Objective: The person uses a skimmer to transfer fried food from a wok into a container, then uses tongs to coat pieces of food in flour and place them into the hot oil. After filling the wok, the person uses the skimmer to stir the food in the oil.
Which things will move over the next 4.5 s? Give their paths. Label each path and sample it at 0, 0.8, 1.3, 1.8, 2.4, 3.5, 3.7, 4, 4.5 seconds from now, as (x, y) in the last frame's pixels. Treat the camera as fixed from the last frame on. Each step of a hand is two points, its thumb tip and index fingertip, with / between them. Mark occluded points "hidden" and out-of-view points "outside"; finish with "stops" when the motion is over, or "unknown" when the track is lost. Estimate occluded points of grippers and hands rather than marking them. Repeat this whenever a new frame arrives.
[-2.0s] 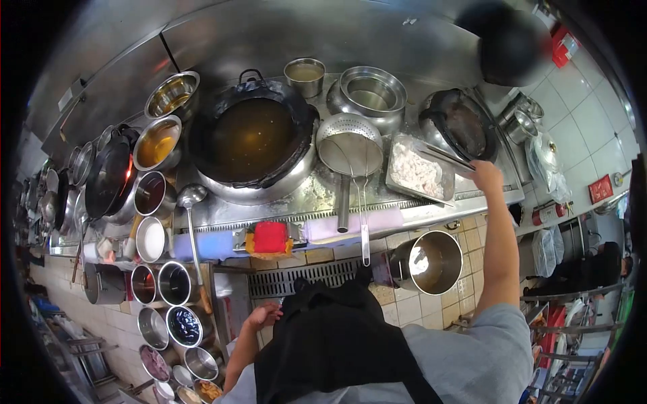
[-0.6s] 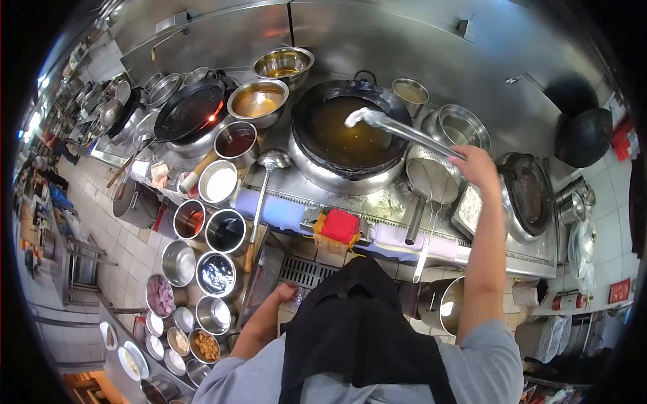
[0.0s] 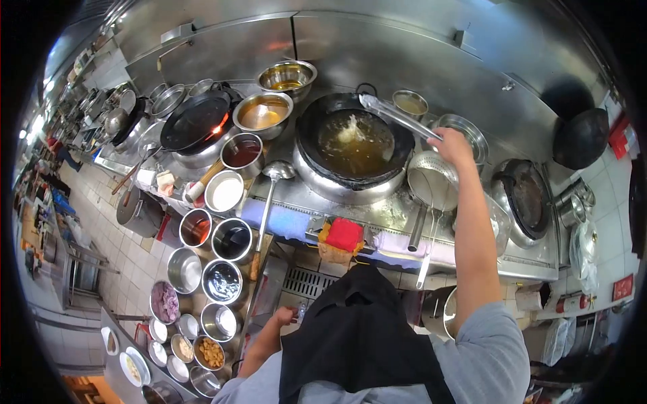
metal tongs: (402, 119) (499, 230) (516, 206) (395, 157) (499, 225) (514, 216) (526, 212) (466, 167) (484, 167)
flour-coated food piece: hidden hidden (489, 179) (361, 143) hidden hidden hidden hidden hidden
flour-coated food piece: hidden hidden hidden hidden hidden hidden (505, 192) (430, 142) hidden
left hand: (297, 308)/(299, 309) (299, 296)/(301, 295) (301, 301)/(301, 302) (302, 300)/(304, 299) (323, 305)/(322, 308) (339, 296)/(339, 295) (332, 301)/(332, 300) (322, 312)/(322, 311) (331, 322)/(331, 320)
right hand: (431, 140)/(436, 130) (515, 242)/(522, 237) (532, 228)/(537, 221) (426, 176)/(431, 167) (515, 241)/(520, 238) (528, 230)/(531, 224) (540, 228)/(543, 220) (491, 194)/(493, 182) (505, 192)/(507, 182)

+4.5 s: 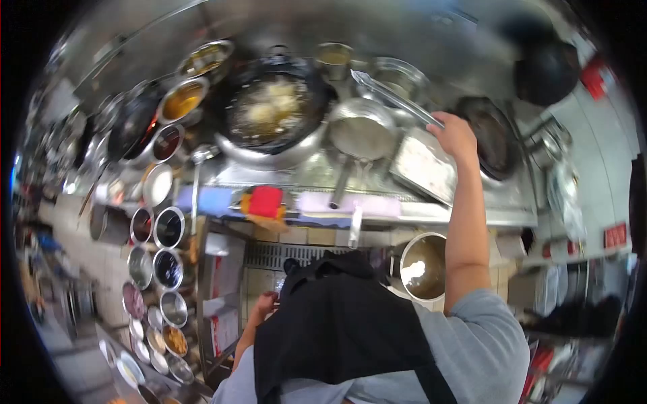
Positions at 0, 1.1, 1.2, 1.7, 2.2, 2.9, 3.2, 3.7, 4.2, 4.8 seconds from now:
metal tongs: (397, 100) (441, 160) (449, 158) (382, 93) (393, 87) (469, 148) (405, 98) (336, 71) (441, 160) (482, 166)
flour-coated food piece: hidden hidden (417, 148) (320, 80) hidden hidden hidden hidden hidden hidden
flour-coated food piece: hidden hidden hidden hidden hidden (434, 135) (351, 82) hidden hidden hidden
left hand: (278, 293)/(279, 291) (270, 296)/(274, 294) (269, 289)/(273, 287) (266, 286)/(268, 283) (277, 291)/(278, 291) (282, 262)/(285, 260) (275, 289)/(276, 288) (273, 292)/(275, 293) (277, 269)/(277, 268) (294, 294)/(295, 294)
right hand: (430, 126)/(434, 115) (466, 172)/(470, 163) (477, 169)/(481, 160) (425, 115)/(427, 101) (428, 111)/(432, 99) (495, 162)/(497, 153) (441, 120)/(442, 107) (369, 88)/(371, 80) (469, 162)/(470, 150) (507, 182)/(508, 170)

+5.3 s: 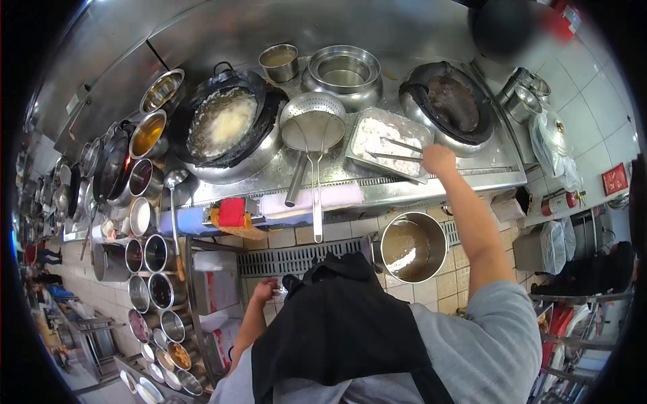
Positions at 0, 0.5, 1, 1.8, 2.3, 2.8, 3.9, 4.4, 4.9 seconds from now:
metal tongs: (399, 150) (444, 150) (442, 176) (428, 124) (246, 95) (315, 61) (435, 149) (423, 115) (259, 96)
flour-coated food piece: (400, 115) (408, 113) (416, 145) (387, 118) (207, 101) hidden hidden hidden hidden
flour-coated food piece: hidden hidden hidden hidden hidden hidden hidden (373, 96) (230, 102)
left hand: (274, 282)/(277, 278) (271, 289)/(273, 287) (279, 287)/(282, 284) (270, 297)/(272, 294) (261, 307)/(263, 304) (276, 325)/(275, 323) (284, 308)/(286, 305) (277, 284)/(278, 280) (276, 306)/(276, 303)
right hand: (427, 159)/(430, 154) (461, 177)/(467, 166) (458, 198)/(464, 191) (456, 134)/(457, 120) (281, 98)/(284, 85) (354, 86)/(360, 75) (459, 164)/(460, 153) (453, 133)/(449, 119) (286, 104)/(290, 96)

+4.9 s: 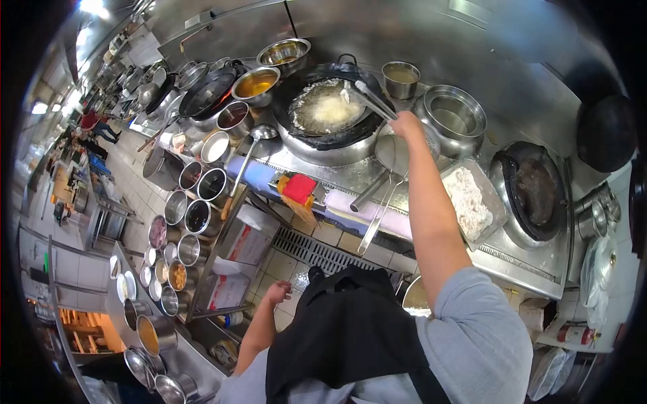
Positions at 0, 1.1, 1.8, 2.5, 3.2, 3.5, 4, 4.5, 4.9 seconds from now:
metal tongs: (373, 102) (460, 150) (447, 162) (493, 200) (351, 84) (478, 151) (482, 215) (512, 171) (410, 104)
flour-coated food piece: hidden hidden hidden hidden hidden hidden hidden (467, 148) (360, 83)
left hand: (290, 286)/(292, 284) (314, 283)/(315, 281) (306, 309)/(309, 306) (314, 272)/(316, 269) (296, 302)/(299, 299) (299, 306)/(303, 303) (314, 281)/(316, 279) (301, 299)/(304, 296) (294, 304)/(297, 301)
right hand: (394, 122)/(400, 116) (488, 190)/(492, 176) (469, 197)/(474, 186) (520, 224)/(522, 210) (372, 108)/(378, 103) (488, 193)/(495, 184) (504, 232)/(506, 225) (539, 197)/(539, 183) (456, 134)/(454, 125)

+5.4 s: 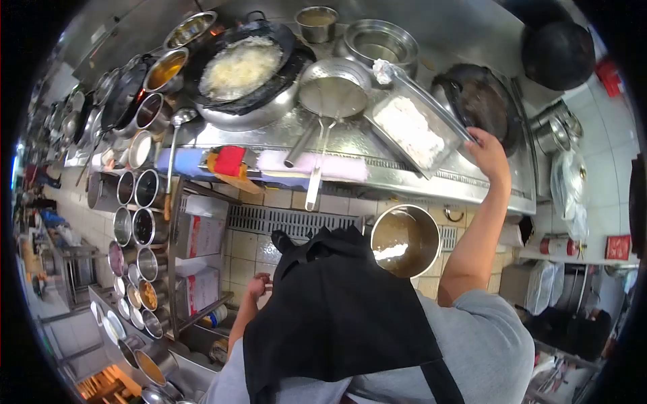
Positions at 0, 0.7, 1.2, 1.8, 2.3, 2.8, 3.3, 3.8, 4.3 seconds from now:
metal tongs: (433, 105) (472, 157) (466, 148) (458, 148) (471, 136) (467, 108) (264, 36) (367, 37) (446, 138)
flour-coated food piece: (382, 71) (431, 116) (437, 122) (435, 113) (434, 106) (410, 74) (225, 43) hidden hidden
left hand: (267, 276)/(270, 273) (276, 255)/(279, 250) (275, 256)/(277, 251) (269, 271)/(271, 267) (261, 260)/(263, 255) (266, 283)/(267, 279) (256, 280)/(256, 275) (274, 296)/(276, 290) (259, 233)/(262, 229)
right hand: (464, 141)/(466, 129) (488, 187)/(492, 178) (482, 173)/(486, 166) (477, 164)/(482, 158) (490, 166)/(495, 155) (506, 144)/(505, 126) (297, 38)/(301, 32) (404, 71)/(409, 61) (478, 150)/(476, 147)

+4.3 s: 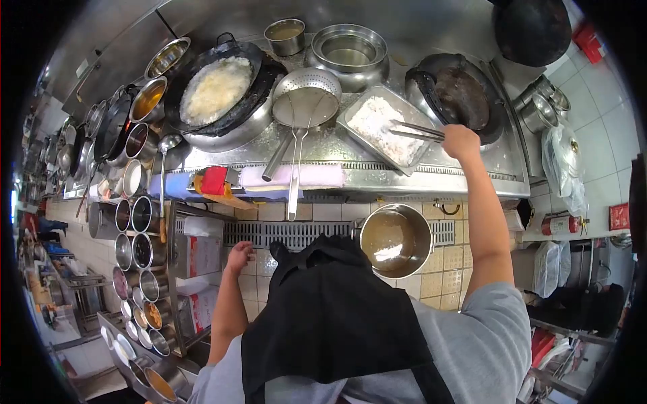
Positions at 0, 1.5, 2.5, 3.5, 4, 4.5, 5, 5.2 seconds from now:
metal tongs: (417, 131) (413, 131) (432, 146) (256, 61) (397, 95) (421, 134) (319, 46) (224, 84)
flour-coated food piece: hidden hidden hidden hidden hidden hidden (251, 47) (183, 100)
left hand: (249, 247)/(252, 243) (254, 305)/(257, 303) (279, 298)/(281, 294) (255, 315)/(257, 313) (268, 306)/(271, 304) (271, 280)/(272, 275) (262, 312)/(263, 310) (255, 313)/(256, 310)
right hand: (452, 138)/(450, 136) (444, 132)/(447, 119) (459, 167)/(464, 156) (285, 61)/(291, 54) (428, 99)/(427, 86) (456, 141)/(455, 132) (374, 58)/(371, 42) (257, 78)/(260, 70)

